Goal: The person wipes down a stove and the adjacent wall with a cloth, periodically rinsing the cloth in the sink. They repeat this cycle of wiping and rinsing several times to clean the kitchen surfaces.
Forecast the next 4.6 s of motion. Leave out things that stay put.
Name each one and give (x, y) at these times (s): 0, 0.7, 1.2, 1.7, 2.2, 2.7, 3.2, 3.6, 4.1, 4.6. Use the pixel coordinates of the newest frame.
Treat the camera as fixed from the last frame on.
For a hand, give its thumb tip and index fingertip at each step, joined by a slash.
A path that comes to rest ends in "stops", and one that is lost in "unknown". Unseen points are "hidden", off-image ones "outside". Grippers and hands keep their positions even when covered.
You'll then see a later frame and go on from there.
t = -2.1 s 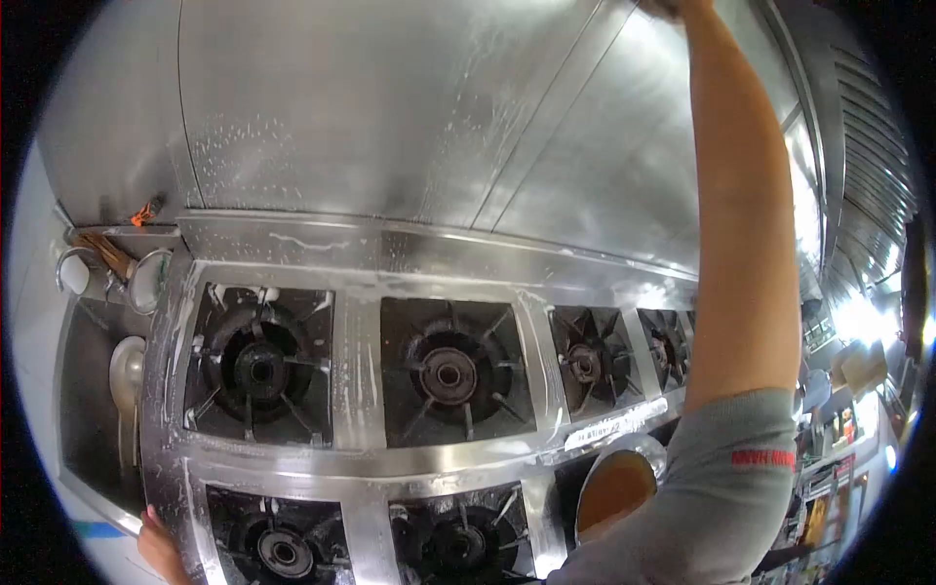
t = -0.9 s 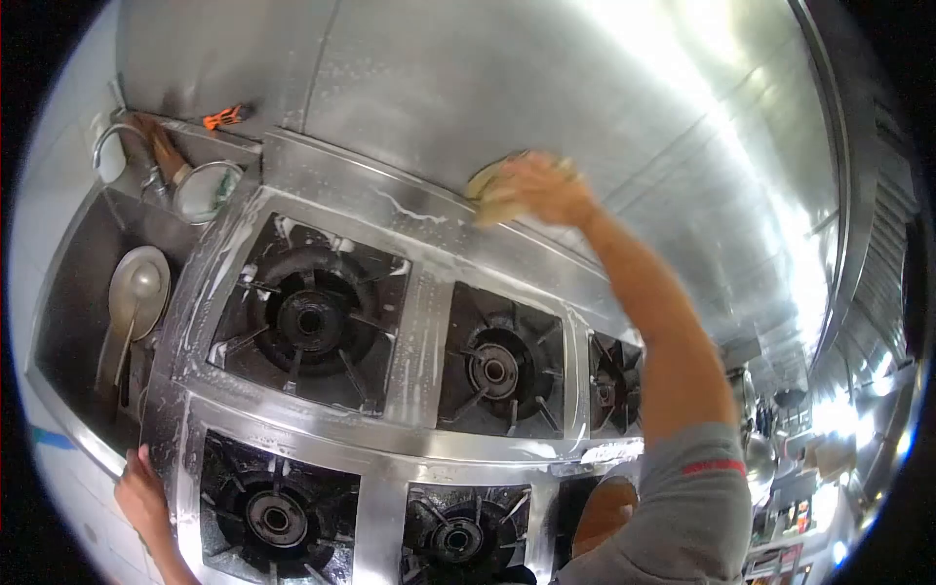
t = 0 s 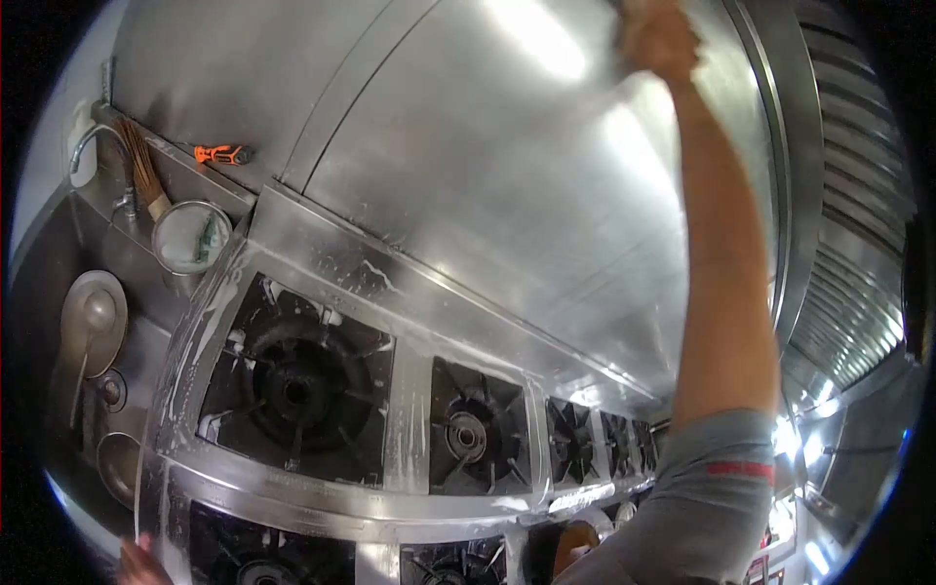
beige cleaning cloth: (632, 37) (439, 70) (295, 146) (539, 337) (324, 221) (562, 349) (606, 380) (530, 357) (555, 327) (574, 338)
left hand: (144, 532)/(136, 550) (139, 540)/(127, 546) (139, 536)/(131, 550) (139, 534)/(139, 556) (137, 530)/(125, 534) (150, 533)/(137, 544) (129, 531)/(125, 547) (113, 522)/(96, 512) (129, 525)/(113, 529) (131, 522)/(116, 527)
right hand: (618, 27)/outside (468, 85)/(466, 64) (321, 152)/(312, 123) (529, 356)/(526, 329) (305, 248)/(300, 213) (555, 364)/(564, 343) (606, 370)/(597, 370) (526, 340)/(525, 352) (529, 311)/(539, 311) (558, 349)/(579, 333)

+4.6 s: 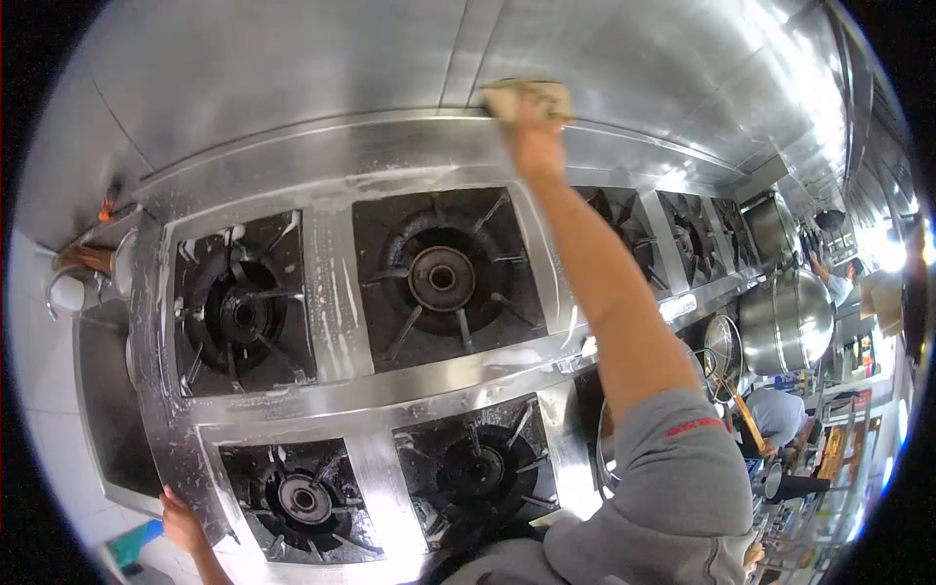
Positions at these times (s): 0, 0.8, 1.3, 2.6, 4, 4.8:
beige cleaning cloth: (526, 99) (266, 202) (535, 196) (328, 380) (375, 123) (265, 187)
left hand: (168, 487)/(168, 498) (169, 491)/(168, 498) (167, 486)/(168, 495) (177, 508)/(180, 517) stops
right hand: (511, 123)/(529, 91) (269, 218)/(272, 213) (538, 215)/(536, 209) (347, 410)/(323, 387) (351, 144)/(348, 121) (267, 198)/(258, 189)

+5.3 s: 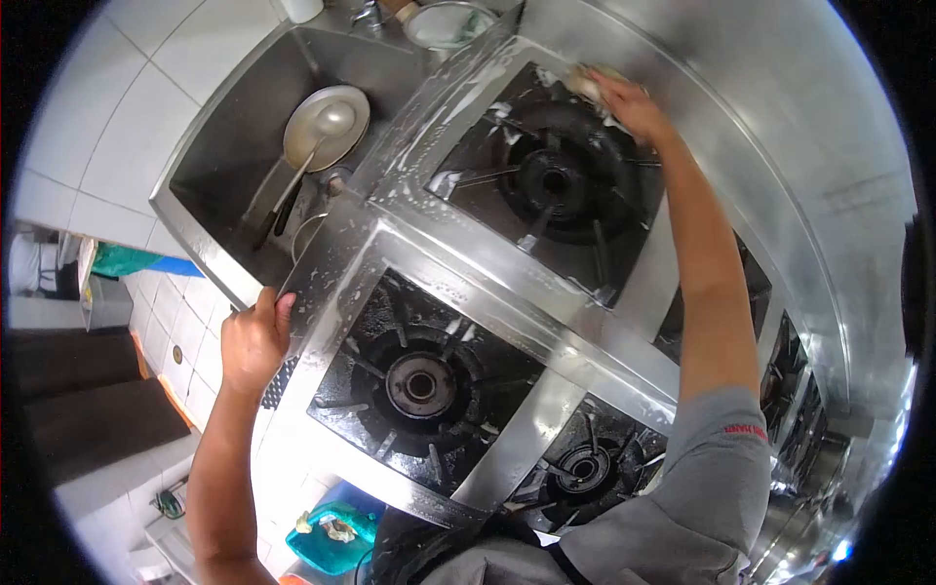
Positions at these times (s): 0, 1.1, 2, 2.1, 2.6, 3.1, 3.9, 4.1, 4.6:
beige cleaning cloth: (597, 83) (650, 369) (729, 425) (719, 433) (470, 308) (495, 345) (644, 514) (587, 559) (319, 476)
left hand: (287, 296)/(271, 311) (283, 319)/(275, 315) (287, 310)/(294, 287) (288, 311)/(295, 289) (289, 317)/(292, 301) (288, 307)/(288, 288) (291, 306)/(289, 282) (290, 303)/(289, 279) (288, 312)/(288, 287)
right hand: (601, 90)/(592, 73) (620, 368)/(655, 354) (721, 419)/(736, 433) (717, 418)/(711, 430) (480, 306)/(463, 288) (503, 386)/(499, 352) (626, 524)/(642, 518) (563, 551)/(586, 554) (311, 496)/(313, 481)

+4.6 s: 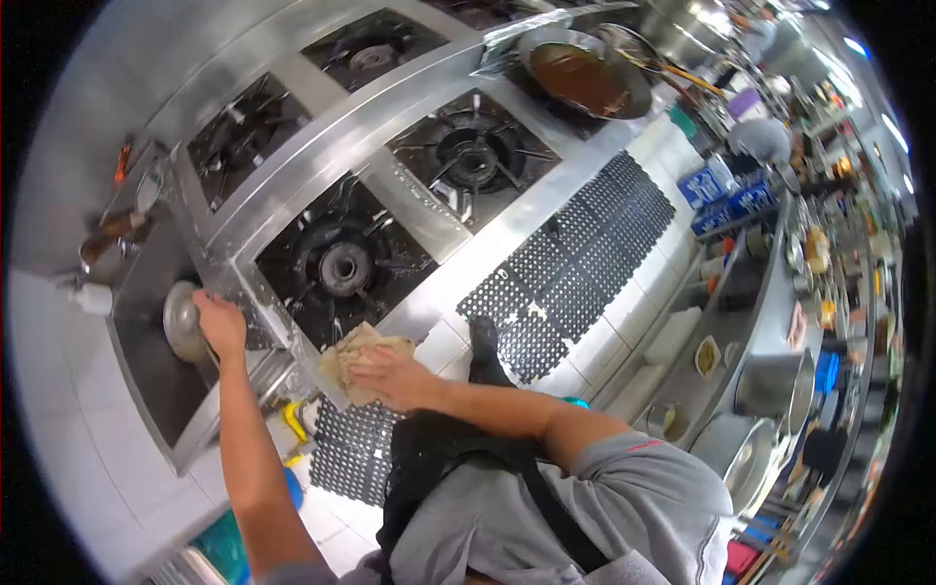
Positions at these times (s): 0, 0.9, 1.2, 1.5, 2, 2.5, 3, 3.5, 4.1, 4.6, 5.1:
beige cleaning cloth: (360, 360) (365, 163) (387, 196) (438, 285) (365, 358) (364, 157) (246, 253) (326, 357) (221, 248) (170, 216) (162, 145)
left hand: (217, 295)/(205, 287) (215, 292)/(207, 289) (214, 294)/(205, 292) (222, 305)/(209, 299) (217, 305)/(211, 301) (213, 303)/(212, 302) (212, 304)/(210, 301) (210, 297)/(211, 297) (209, 301)/(220, 310) (214, 303)/(218, 305) (214, 307)/(215, 303)
right hand: (387, 384)/(364, 369) (361, 177)/(347, 159) (400, 227)/(387, 202) (442, 325)/(428, 297) (390, 364)/(377, 362) (352, 172)/(352, 162) (245, 275)/(244, 273) (330, 374)/(331, 381) (212, 267)/(208, 255) (170, 226)/(174, 231) (156, 146)/(168, 150)

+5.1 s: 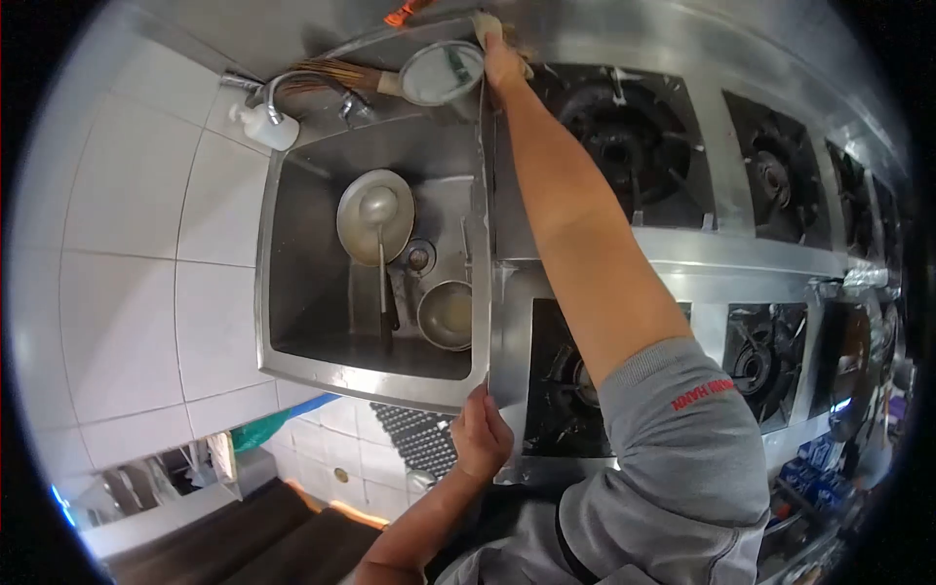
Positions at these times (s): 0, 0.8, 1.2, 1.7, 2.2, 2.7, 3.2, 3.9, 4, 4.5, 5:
beige cleaning cloth: (494, 35) (547, 484) outside (378, 428) (314, 197) (436, 114) (283, 115) (304, 166) (293, 182) (306, 181) (295, 178)
curved chrome faucet: (295, 75) (295, 75) (295, 75) (295, 75) (310, 93) (332, 91) (277, 86) stops
left hand: (484, 397)/(486, 386) (390, 486)/(400, 481) (312, 449)/(321, 442) (266, 336)/(278, 333) (331, 136)/(348, 146) (339, 121)/(350, 118) (305, 122)/(317, 105) (265, 162)/(277, 157) (290, 153)/(297, 154) (290, 132)/(302, 141) (306, 149)/(309, 151)
right hand: (490, 33)/(495, 45) (593, 478)/(568, 462) outside (398, 402)/(388, 389) (317, 102)/(323, 90) (429, 80)/(434, 77) (270, 62)/(277, 63) (337, 139)/(334, 143) (322, 136)/(315, 143) (302, 145)/(308, 154) (324, 136)/(312, 145)

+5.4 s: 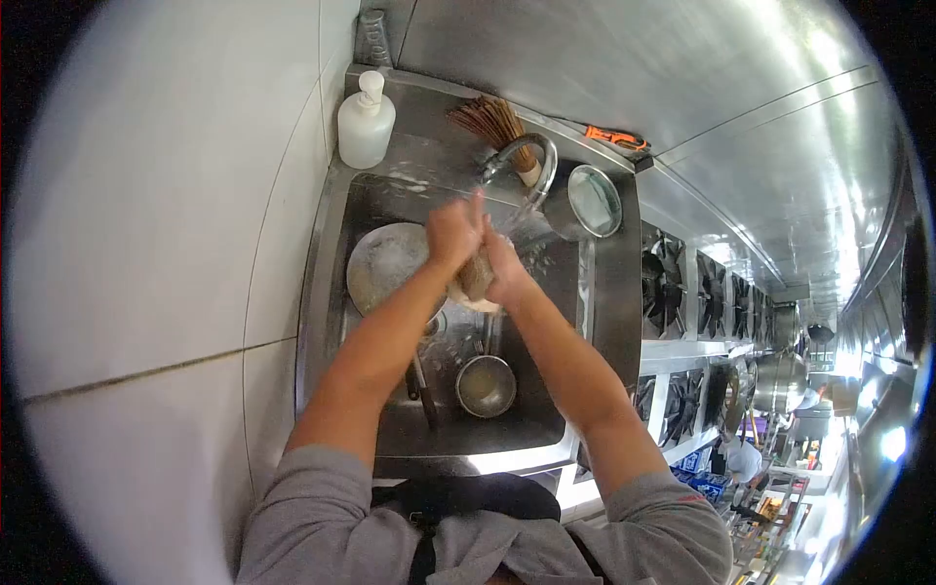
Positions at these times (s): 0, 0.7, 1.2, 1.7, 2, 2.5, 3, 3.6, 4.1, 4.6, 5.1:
beige cleaning cloth: (475, 278) (475, 252) (470, 262) (493, 251) (432, 250) (484, 276) (445, 255) (484, 266) (502, 233) (473, 261) (512, 277)
left hand: (482, 203)/(467, 215) (500, 250)/(486, 235) (468, 238)/(456, 224) (480, 254)/(480, 245) (501, 222)/(490, 237) (486, 230)/(472, 232) (526, 231)/(515, 231) (490, 225)/(474, 233) (505, 229)/(506, 236) (497, 220)/(486, 230) (528, 234)/(523, 227)
right hand: (471, 221)/(453, 235) (485, 229)/(466, 219) (469, 243)/(478, 247) (548, 207)/(522, 203) (488, 226)/(465, 224) (502, 239)/(493, 239) (500, 223)/(508, 219) (493, 252)/(495, 241) (528, 216)/(512, 215) (496, 218)/(472, 219) (535, 248)/(535, 230)

